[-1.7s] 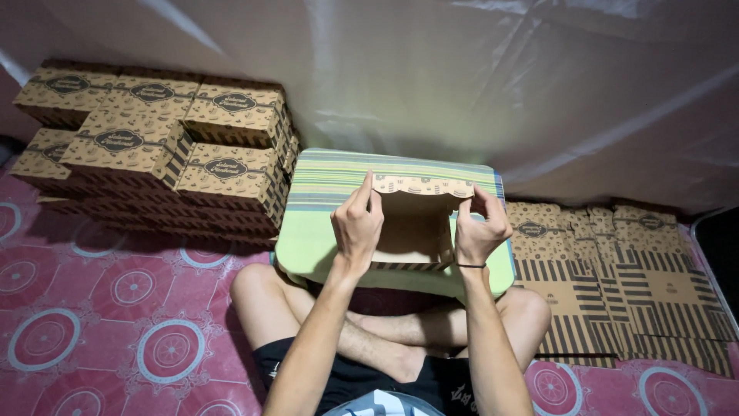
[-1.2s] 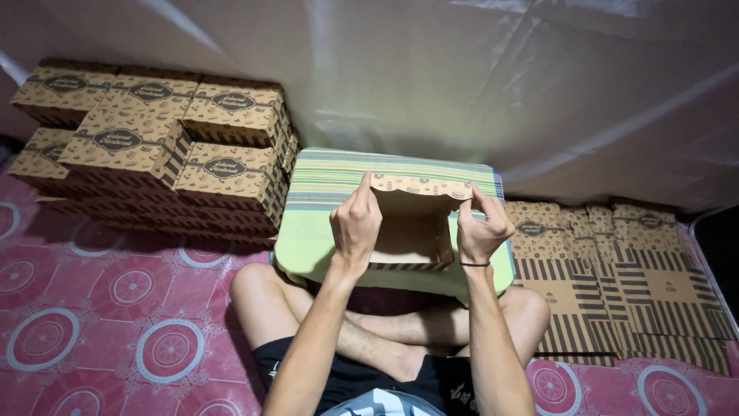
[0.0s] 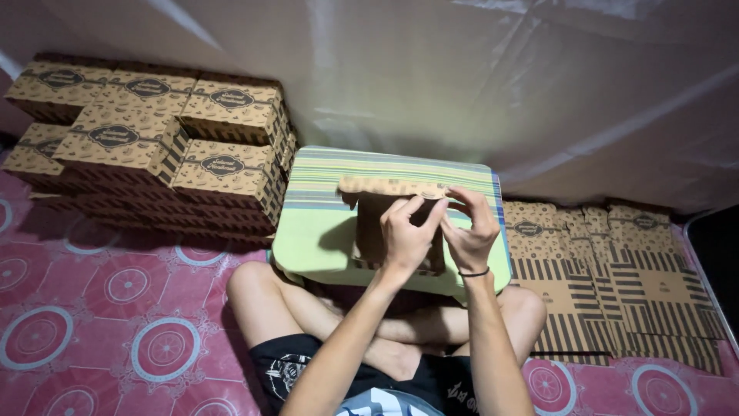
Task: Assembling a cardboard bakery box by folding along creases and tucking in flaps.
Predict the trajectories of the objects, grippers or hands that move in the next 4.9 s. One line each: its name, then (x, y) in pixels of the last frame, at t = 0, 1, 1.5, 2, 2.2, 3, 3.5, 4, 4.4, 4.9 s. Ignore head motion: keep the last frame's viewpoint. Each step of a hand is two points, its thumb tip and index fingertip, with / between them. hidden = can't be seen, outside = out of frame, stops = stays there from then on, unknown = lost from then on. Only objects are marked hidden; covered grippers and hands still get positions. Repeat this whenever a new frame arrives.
printed cardboard bakery box: (395, 223) (394, 227) (394, 227) (394, 225) (395, 225) (414, 226) (409, 229) (409, 228) stops
left hand: (447, 202)/(436, 214) (442, 205)/(446, 207) (443, 207)/(444, 207) (442, 207)/(445, 204) (443, 205)/(445, 201) (400, 209)/(406, 201) (369, 195)/(375, 182) (371, 201)/(365, 176) (363, 196)/(363, 185) (369, 202)/(367, 186)
right hand: (445, 198)/(450, 185) (457, 201)/(451, 195) (456, 204)/(452, 198) (456, 205)/(454, 197) (463, 206)/(460, 196) (474, 199)/(475, 195) (473, 203)/(474, 187) (473, 202)/(472, 190) (435, 209)/(483, 199) (367, 203)/(372, 194)

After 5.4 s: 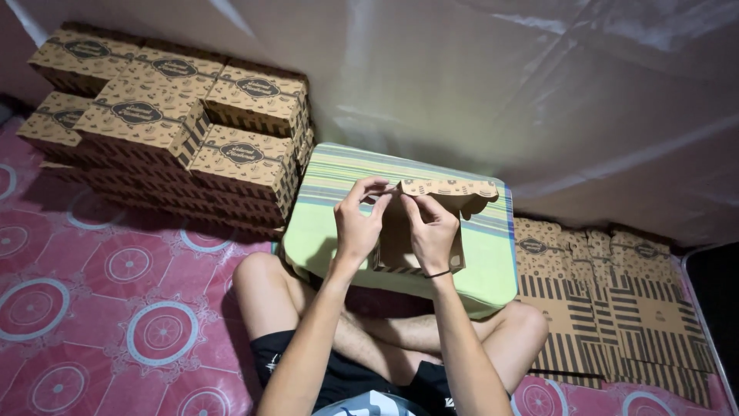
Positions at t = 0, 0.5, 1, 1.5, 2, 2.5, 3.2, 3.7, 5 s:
left hand: (390, 195)/(390, 181) (387, 194)/(393, 183) (396, 192)/(393, 183) (400, 196)/(390, 185) (402, 201)/(390, 191) (410, 207)/(403, 202) (388, 198)/(391, 187) (389, 181)/(396, 168) (385, 210)/(390, 192)
right hand: (405, 199)/(403, 197) (404, 200)/(399, 199) (410, 205)/(404, 199) (408, 205)/(405, 197) (410, 205)/(409, 196) (415, 201)/(410, 199) (478, 211)/(489, 198) (486, 204)/(494, 194) (485, 229)/(487, 213)

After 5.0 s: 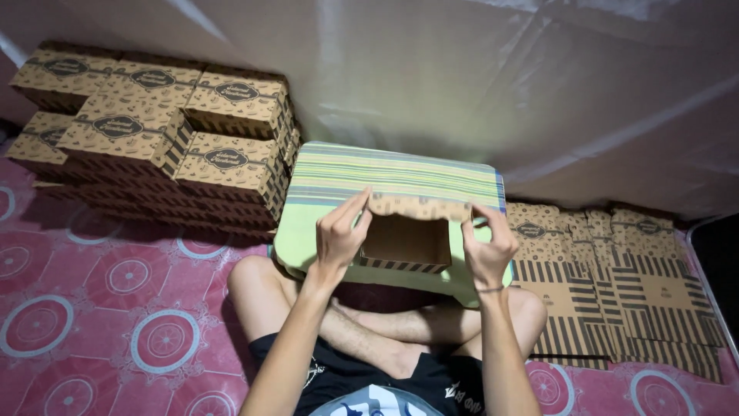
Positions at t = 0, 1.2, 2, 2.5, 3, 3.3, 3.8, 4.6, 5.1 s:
left hand: (368, 206)/(371, 189) (366, 262)/(363, 244) (368, 257)/(368, 244) (369, 263)/(371, 245) (404, 264)/(405, 251) (406, 252)/(410, 252) (410, 254)/(408, 253) (368, 225)/(353, 208) (371, 207)/(366, 212)
right hand: (470, 217)/(470, 201) (447, 268)/(447, 250) (452, 267)/(450, 255) (448, 271)/(447, 258) (422, 264)/(422, 252) (424, 258)/(421, 252) (415, 257)/(410, 254) (456, 241)/(459, 230) (441, 217)/(441, 219)

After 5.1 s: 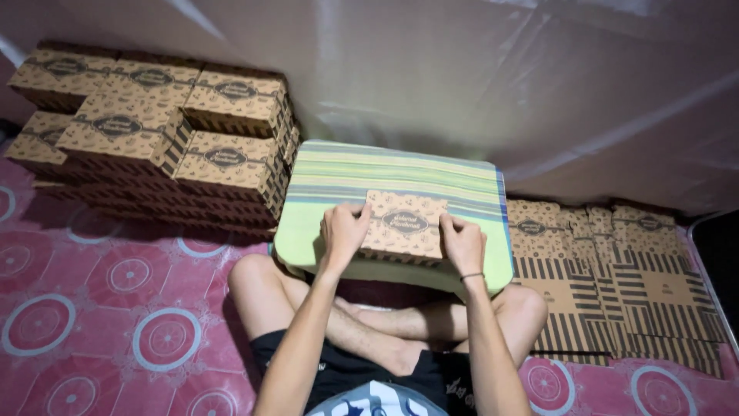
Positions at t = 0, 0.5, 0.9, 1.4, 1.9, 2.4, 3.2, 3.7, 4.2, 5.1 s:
printed cardboard bakery box: (404, 225) (408, 226) (404, 228) (408, 228) (406, 228) (404, 231) (268, 194) (200, 168) (203, 160) (203, 160)
left hand: (372, 207)/(368, 212) (380, 184)/(381, 190) (407, 194)/(406, 200) (406, 195)/(409, 192) (372, 222)/(356, 197) (382, 237)/(357, 217) (272, 229)/(212, 223) (251, 203)/(158, 188) (224, 192)/(145, 173) (94, 160)/(77, 186)
right hand: (442, 216)/(442, 219) (444, 193)/(441, 198) (415, 198)/(412, 199) (439, 195)/(431, 192) (444, 216)/(458, 202) (440, 236)/(449, 218) (374, 254)/(377, 227) (409, 243)/(419, 223) stops

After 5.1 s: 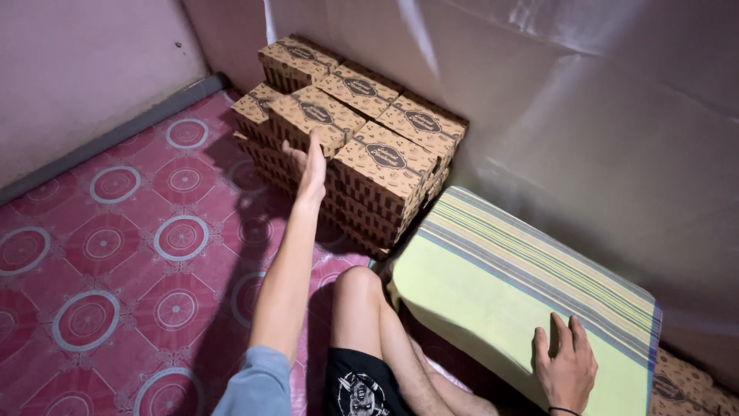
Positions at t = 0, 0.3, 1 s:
printed cardboard bakery box: (314, 120) (270, 113) (262, 96)
left hand: (314, 130)/(283, 145) (271, 127)/(243, 144) (280, 113)/(253, 119)

